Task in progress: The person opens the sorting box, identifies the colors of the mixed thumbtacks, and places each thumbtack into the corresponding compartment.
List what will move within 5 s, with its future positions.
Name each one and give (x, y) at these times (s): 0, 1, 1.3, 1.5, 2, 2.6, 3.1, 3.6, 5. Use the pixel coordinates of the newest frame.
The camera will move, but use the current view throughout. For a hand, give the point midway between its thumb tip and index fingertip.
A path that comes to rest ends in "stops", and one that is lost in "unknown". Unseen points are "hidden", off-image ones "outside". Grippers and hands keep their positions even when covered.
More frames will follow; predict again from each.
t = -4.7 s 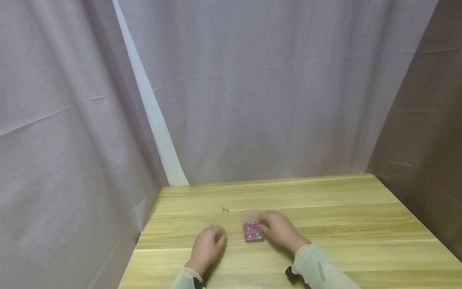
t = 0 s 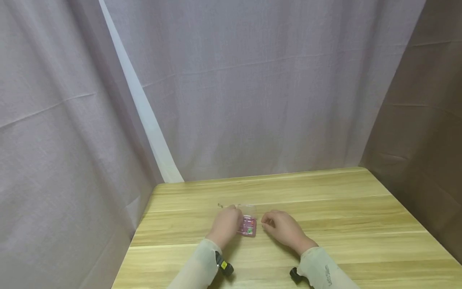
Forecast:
brass thumbtack: (219, 204) (219, 204) (219, 204) (219, 204) hidden hidden (219, 207) (227, 213) hidden
left hand: (248, 220) (245, 226) (235, 222) (230, 217) (230, 206) (229, 207) (227, 208) (235, 214) (229, 208)

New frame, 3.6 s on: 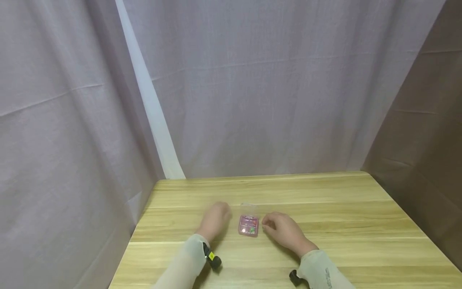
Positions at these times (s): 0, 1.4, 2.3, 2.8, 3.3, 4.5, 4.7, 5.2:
brass thumbtack: hidden hidden (220, 204) (233, 210) (242, 218) hidden hidden hidden
left hand: (237, 213) (231, 207) (228, 204) (239, 207) (250, 217) (230, 205) stops

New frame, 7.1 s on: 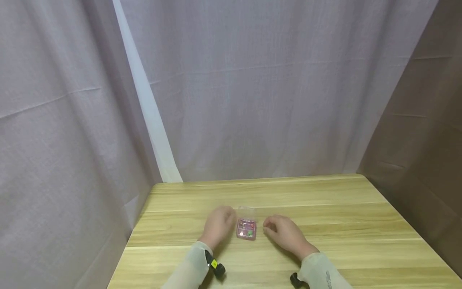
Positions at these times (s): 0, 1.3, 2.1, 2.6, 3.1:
left hand: (244, 213) (248, 207) (243, 213) (246, 225) unknown
right hand: (271, 227) (264, 233) stops

